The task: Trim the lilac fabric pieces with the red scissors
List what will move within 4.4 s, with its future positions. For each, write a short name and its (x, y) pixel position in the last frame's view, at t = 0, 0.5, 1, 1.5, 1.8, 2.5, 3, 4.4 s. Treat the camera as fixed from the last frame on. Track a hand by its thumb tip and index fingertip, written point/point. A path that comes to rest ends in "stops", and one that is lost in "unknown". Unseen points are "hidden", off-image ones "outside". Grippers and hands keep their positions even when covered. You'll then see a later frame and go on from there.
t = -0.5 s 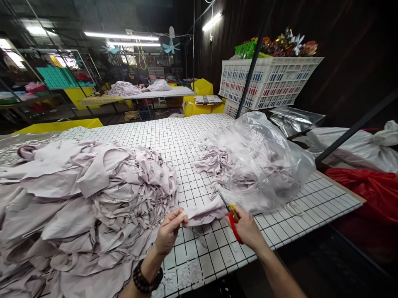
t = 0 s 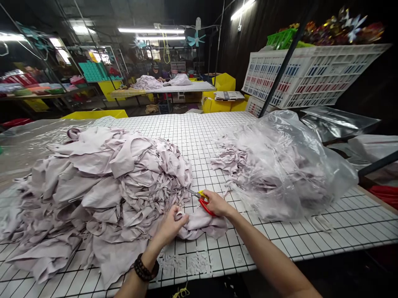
red and yellow scissors: (202, 199) (199, 204) (226, 201) (216, 244) (227, 220) (213, 211) (224, 225) (227, 222)
lilac fabric piece: (200, 223) (204, 224) (190, 202) (200, 204) (199, 205) stops
left hand: (187, 213)/(181, 215) (189, 220)/(191, 220) (192, 182)/(197, 185) (210, 217)/(216, 230) (212, 219)/(213, 220) (203, 211)/(210, 216) (205, 212)/(208, 219) (208, 218)/(208, 214)
right hand: (203, 204)/(202, 202) (205, 210)/(199, 204) (220, 202)/(224, 203) (223, 245)/(223, 249) (223, 222)/(220, 217) (204, 212)/(208, 209) (216, 230)/(224, 223) (220, 222)/(230, 224)

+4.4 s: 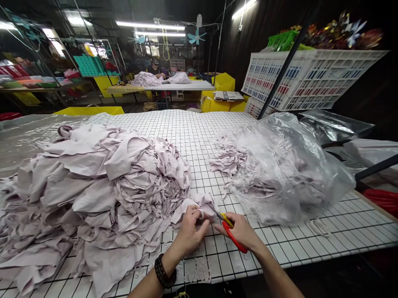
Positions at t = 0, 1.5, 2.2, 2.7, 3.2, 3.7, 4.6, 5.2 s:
red and yellow scissors: (227, 227) (223, 237) (213, 232) (208, 242) (211, 231) (213, 215) (213, 216) (221, 217)
lilac fabric piece: hidden (206, 211) (208, 208) (208, 209) (207, 208) (200, 203) (205, 203) (204, 206)
left hand: (208, 223)/(207, 218) (190, 213)/(184, 219) (197, 242)/(191, 238) (188, 241)/(187, 236) (189, 225)/(185, 227) (178, 209)/(179, 216) (200, 222)/(198, 229) (207, 221)/(209, 227)
right hand: (219, 227)/(230, 229) (219, 238)/(218, 237) (216, 235)/(213, 231) (212, 246)/(211, 243) (206, 234)/(210, 235) (212, 215)/(215, 216) (210, 221)/(210, 214) (212, 219)/(215, 214)

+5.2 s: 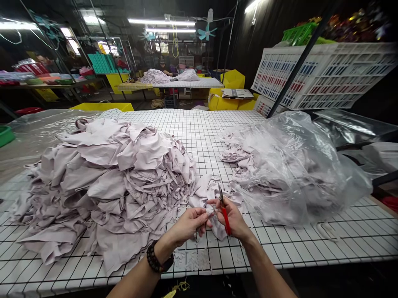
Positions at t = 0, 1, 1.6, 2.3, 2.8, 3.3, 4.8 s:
red and yellow scissors: (224, 211) (200, 201) (216, 211) (225, 227) (224, 227) (223, 227) (226, 180)
lilac fabric piece: (208, 200) (206, 201) (209, 198) (210, 200) (209, 199) (208, 199) (198, 180)
left hand: (210, 213)/(212, 219) (195, 212)/(200, 215) (204, 206)/(208, 208) (208, 212)/(210, 216) (207, 211)/(207, 219) (207, 212)/(208, 218) (184, 137)/(185, 140)
right hand: (215, 212)/(218, 208) (201, 207)/(200, 202) (207, 211)/(211, 207) (216, 231)/(225, 223) (215, 228)/(225, 225) (217, 224)/(226, 228) (216, 181)/(217, 181)

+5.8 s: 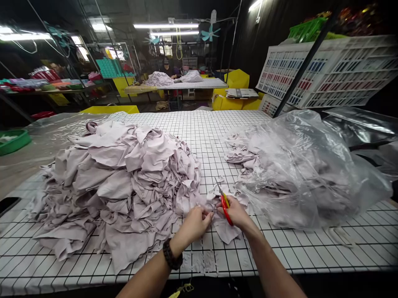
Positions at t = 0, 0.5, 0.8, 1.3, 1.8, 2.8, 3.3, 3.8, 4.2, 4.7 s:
red and yellow scissors: (225, 204) (228, 206) (224, 202) (224, 218) (222, 222) (238, 192) (223, 196) (236, 210) (232, 201) (225, 198)
lilac fabric piece: (191, 200) (191, 198) (194, 203) (188, 203) (188, 206) (194, 209) (149, 145) hidden hidden hidden
lilac fabric piece: (225, 223) (225, 223) (225, 223) (225, 223) (225, 223) (225, 223) (225, 223) (227, 223) (228, 223) (216, 217)
left hand: (213, 214)/(211, 220) (214, 210)/(217, 218) (205, 204)/(209, 209) (204, 201)/(205, 209) (206, 205)/(206, 214) (192, 214)/(196, 209) (167, 149)/(165, 147) unknown
right hand: (218, 208)/(220, 203) (218, 213)/(222, 204) (211, 203)/(217, 201) (218, 225)/(224, 215) (215, 224)/(222, 220) (233, 195)/(235, 195) (224, 198)/(222, 195) (235, 214)/(234, 210) (232, 204)/(230, 200) (214, 200)/(215, 197)

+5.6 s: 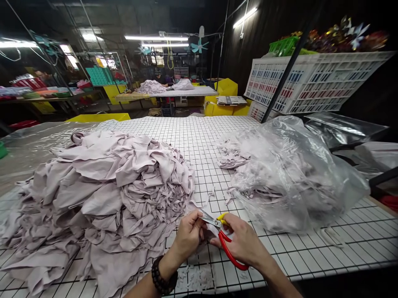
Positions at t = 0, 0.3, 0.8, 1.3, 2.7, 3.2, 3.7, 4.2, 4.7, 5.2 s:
red and yellow scissors: (223, 233) (222, 234) (223, 236) (209, 209) (219, 229) (206, 227) (217, 241) (215, 242) (217, 244) (233, 237)
lilac fabric piece: (208, 224) (206, 226) (205, 227) (203, 234) (188, 217) (182, 216) (184, 216) (183, 218) (184, 218) (188, 217)
left hand: (205, 217)/(206, 225) (205, 219)/(204, 227) (205, 219)/(206, 227) (181, 227)/(183, 237) (204, 232)/(208, 233) (192, 223)/(197, 228) (196, 226)/(199, 235) (197, 228)/(197, 238) (198, 229)/(199, 238) (191, 220)/(190, 203)
right hand: (217, 238)/(226, 231) (217, 235)/(225, 232) (216, 234)/(229, 239) (209, 212)/(207, 208) (209, 233)/(211, 223) (195, 228)/(200, 224) (210, 253)/(220, 239) (207, 246)/(218, 241) (209, 244)/(222, 245) (220, 236)/(234, 239)

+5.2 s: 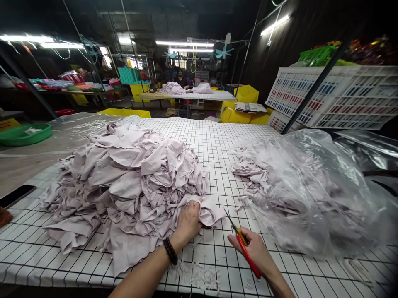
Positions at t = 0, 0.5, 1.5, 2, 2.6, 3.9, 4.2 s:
red and yellow scissors: (242, 242) (243, 247) (217, 232) (241, 219) (257, 221) (235, 224) (248, 235)
lilac fabric piece: (202, 212) (175, 130) hidden hidden hidden hidden hidden
lilac fabric piece: hidden hidden (232, 217) (209, 223) (215, 220) (208, 223) (210, 224)
left hand: (200, 218)/(201, 201) (170, 133)/(167, 129) (220, 207)/(218, 213) (201, 209)/(201, 209) (226, 224)/(233, 238) (223, 223)/(229, 229) (223, 220)/(227, 227)
right hand: (230, 237)/(243, 244) (232, 242)/(244, 251) (220, 235)/(218, 234) (240, 221)/(239, 217) (250, 222)/(249, 216) (227, 224)/(231, 221) (235, 235)/(243, 234)

